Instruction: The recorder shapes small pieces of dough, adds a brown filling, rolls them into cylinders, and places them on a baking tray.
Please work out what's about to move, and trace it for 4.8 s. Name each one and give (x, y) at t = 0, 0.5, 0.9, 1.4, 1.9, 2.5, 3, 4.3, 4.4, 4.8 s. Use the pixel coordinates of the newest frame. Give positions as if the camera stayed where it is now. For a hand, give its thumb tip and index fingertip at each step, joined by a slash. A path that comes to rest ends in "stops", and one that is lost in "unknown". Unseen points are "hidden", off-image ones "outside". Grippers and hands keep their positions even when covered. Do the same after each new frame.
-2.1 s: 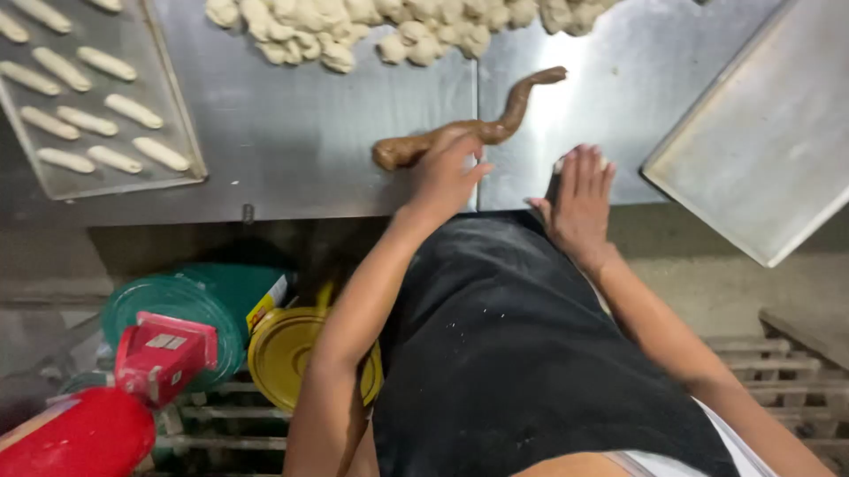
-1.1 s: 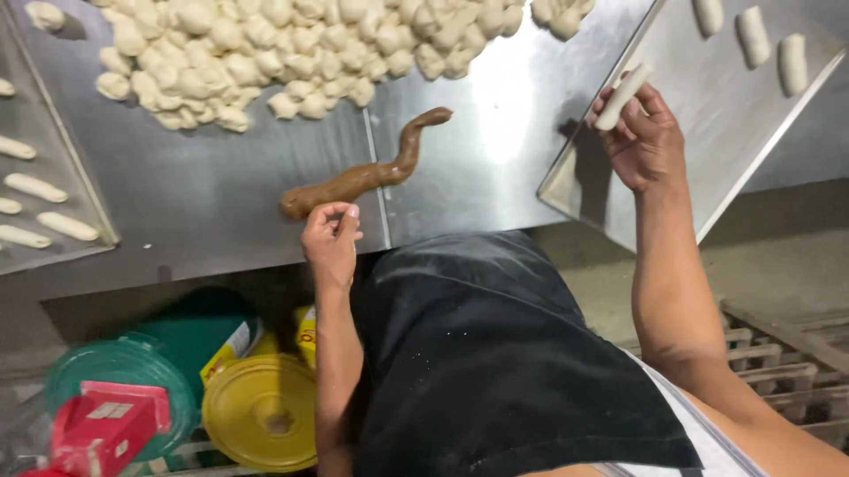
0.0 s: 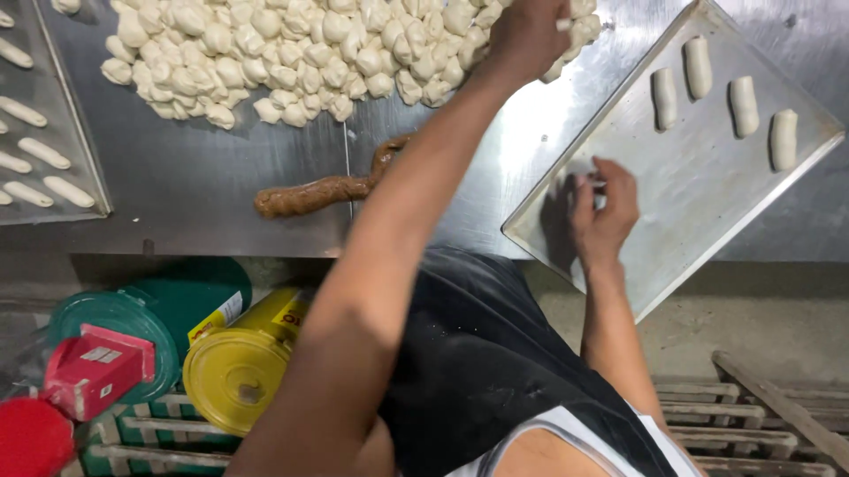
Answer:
brown filling rope: (340, 189) (340, 189) (340, 189) (299, 193) (330, 183) stops
white dough piece: hidden (318, 155) (186, 190) (235, 254) (289, 185) (454, 187) (458, 184) hidden hidden (415, 197)
white dough piece: hidden (363, 139) (542, 87) (471, 91) stops
left hand: (565, 33)/(560, 15) (325, 154)/(310, 149) (172, 189)/(173, 181) (243, 253)/(240, 242) (297, 180)/(297, 172) (462, 187)/(466, 176) (458, 185)/(447, 179) (387, 205)/(386, 198) (401, 198)/(400, 194) (430, 183)/(430, 182)
right hand: (587, 178)/(599, 161) (409, 176)/(411, 136) (497, 108)/(502, 91) (350, 163)/(341, 156) (400, 183)/(403, 156) (465, 192)/(476, 187) (473, 190)/(486, 180) (397, 165)/(403, 126) (398, 171)/(422, 130) (429, 188)/(432, 181)

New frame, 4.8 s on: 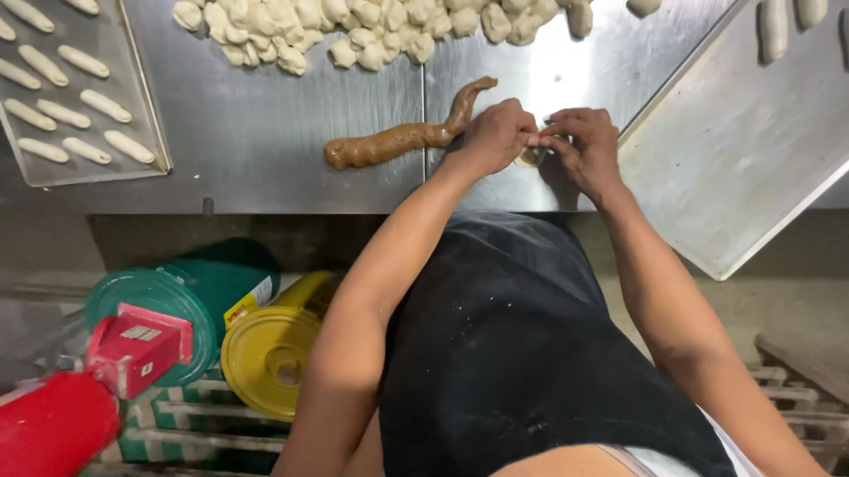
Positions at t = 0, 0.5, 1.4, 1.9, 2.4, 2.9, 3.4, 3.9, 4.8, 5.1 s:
white dough piece: (533, 150) (544, 141) (553, 147) (559, 150) (552, 158) (654, 172) (821, 121) (828, 104) stops
white dough piece: (580, 19) (580, 19) (580, 19) (580, 19) (580, 19) (580, 19) (580, 19) (505, 98) (398, 211) (450, 156)
left hand: (539, 138)/(538, 136) (542, 142)/(544, 127) (241, 192)/(252, 210) (51, 109)/(73, 104) (249, 159)/(254, 153) (345, 143)/(344, 143) (540, 133)/(536, 127) (661, 73)/(657, 67) (397, 222)/(390, 208) (445, 165)/(443, 151)
right hand: (541, 142)/(546, 133) (553, 150)/(557, 130) (558, 73)/(641, 34) (509, 184)/(555, 139) (517, 181)/(544, 147) (711, 183)/(688, 159) outside (821, 152)/(835, 139) (505, 130)/(503, 120) (513, 169)/(509, 144)

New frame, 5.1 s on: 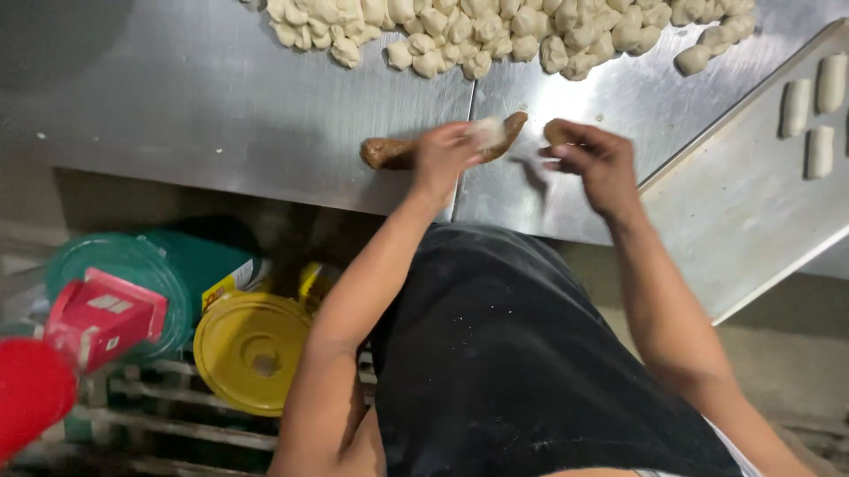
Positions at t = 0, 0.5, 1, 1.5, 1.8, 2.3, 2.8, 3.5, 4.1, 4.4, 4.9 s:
brown filling rope: (405, 152) (484, 150) (455, 143) stops
white dough piece: (486, 133) (452, 113) (514, 138) (581, 156) (593, 136) (586, 152) (579, 167) (572, 174) (571, 170) (569, 148) (626, 182)
left hand: (483, 138)/(482, 125) (446, 126)/(451, 107) (504, 145)/(511, 124) (583, 149)/(576, 149) (570, 161)/(592, 140) (546, 177)/(551, 169) (578, 156)/(576, 151) (561, 167)/(569, 159) (446, 185)/(433, 173) (401, 193)/(389, 189) (447, 175)/(439, 172)
right hand: (556, 150)/(555, 125) (530, 133)/(532, 119) (538, 144)/(536, 108) (592, 165)/(598, 152) (592, 149)/(598, 142) (573, 116)/(619, 64) (582, 163)/(588, 154) (580, 177)/(581, 159) (540, 170)/(611, 145) (551, 144)/(619, 112) (626, 184)/(627, 165)

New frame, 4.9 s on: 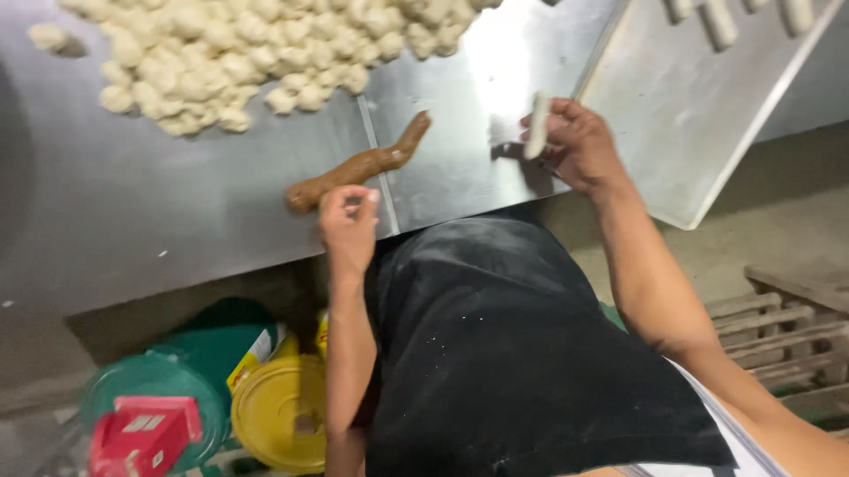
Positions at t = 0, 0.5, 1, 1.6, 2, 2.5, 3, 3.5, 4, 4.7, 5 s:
brown filling rope: (367, 163) (367, 163) (367, 163) (367, 163) (367, 163) (367, 163) (367, 163) (338, 160) (344, 182) (377, 172) (352, 170)
white dough piece: (537, 125) (756, 56) (784, 28) stops
white dough piece: hidden hidden hidden hidden (474, 42) (452, 79) (322, 179) (331, 227) (427, 136) (346, 181) (428, 152)
white dough piece: hidden hidden hidden hidden (489, 51) (474, 76) (486, 16) stops
left hand: (376, 194)/(369, 194) (403, 190)/(393, 189) (456, 72)/(447, 59) outside (460, 51)/(458, 22) (453, 85)/(445, 50) (317, 175)/(311, 169) (322, 230)/(320, 219) (434, 149)/(433, 126) (340, 191)/(339, 169) (425, 161)/(426, 137)
right hand: (544, 124)/(539, 105) (758, 61)/(765, 45) (779, 60)/(805, 34) (655, 77)/(655, 63) (497, 63)/(487, 18) (497, 71)/(494, 27) (465, 98)/(445, 86) (416, 119)/(407, 112) (444, 153)/(440, 133) (438, 137)/(439, 133) (448, 162)/(431, 121)

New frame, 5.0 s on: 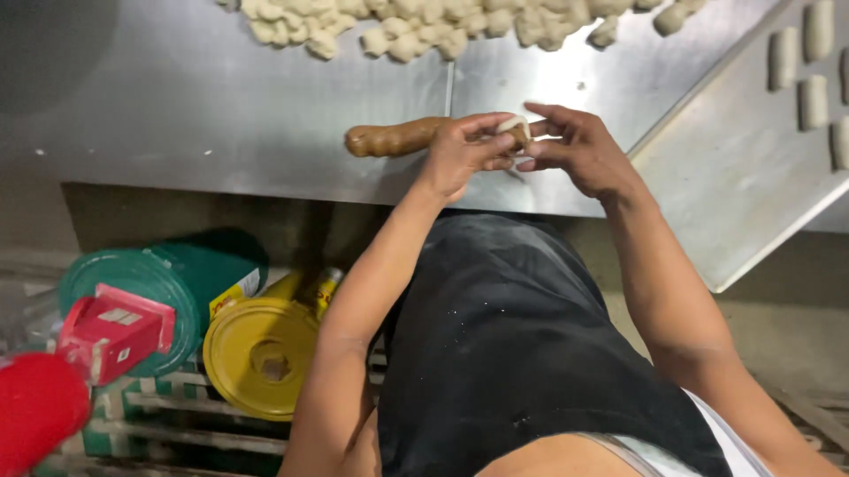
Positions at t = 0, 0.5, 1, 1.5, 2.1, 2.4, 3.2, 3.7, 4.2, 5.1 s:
white dough piece: (515, 131) (538, 120) (546, 117) (546, 117) (545, 117) (548, 127) (536, 152) (529, 169) (711, 146) (730, 95)
left hand: (506, 139)/(512, 119) (541, 122)/(525, 119) (523, 146)/(532, 127) (487, 162)/(483, 151) (540, 113)/(541, 90) (544, 119)/(548, 115) (417, 166)/(398, 158) (386, 45)/(395, 37) (563, 81)/(563, 66) (648, 97)/(630, 95)
right hand: (535, 145)/(531, 103) (565, 127)/(566, 107) (561, 93)/(570, 93) (531, 84)/(568, 32) (556, 115)/(562, 105) (556, 130)/(559, 119) (517, 126)/(559, 84) (523, 190)/(536, 160) (732, 148)/(728, 126) (713, 113)/(724, 90)

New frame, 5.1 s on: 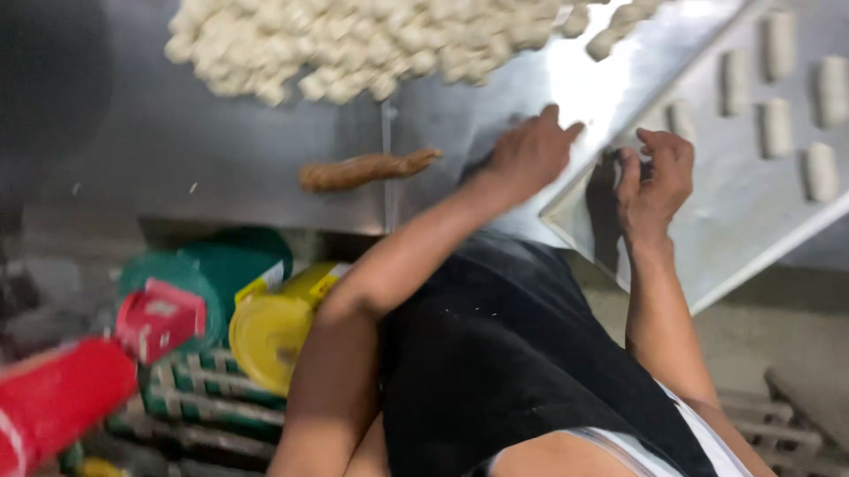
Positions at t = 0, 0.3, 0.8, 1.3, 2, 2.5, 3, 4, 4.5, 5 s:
brown filling rope: (370, 168) (355, 163) (340, 169) stops
white dough piece: hidden (412, 204) (320, 203) (421, 164) (477, 157) (471, 169) (459, 165) (467, 166) (457, 176) (448, 185)
left hand: (574, 135)/(560, 132) (413, 209)/(408, 190) (315, 204)/(312, 190) (412, 168)/(429, 148) (476, 155)/(466, 157) (438, 163)/(441, 147) (458, 155)/(463, 151) (456, 180)/(462, 152) (337, 219)/(328, 213) (341, 203)/(337, 200)
right hand: (633, 155)/(641, 132) (438, 152)/(429, 141) (443, 139)/(448, 130) (425, 175)/(442, 146) (485, 160)/(488, 156) (462, 104)/(488, 64) (471, 158)/(470, 146) (467, 177)/(465, 152) (447, 169)/(509, 122) (456, 196)/(456, 181)

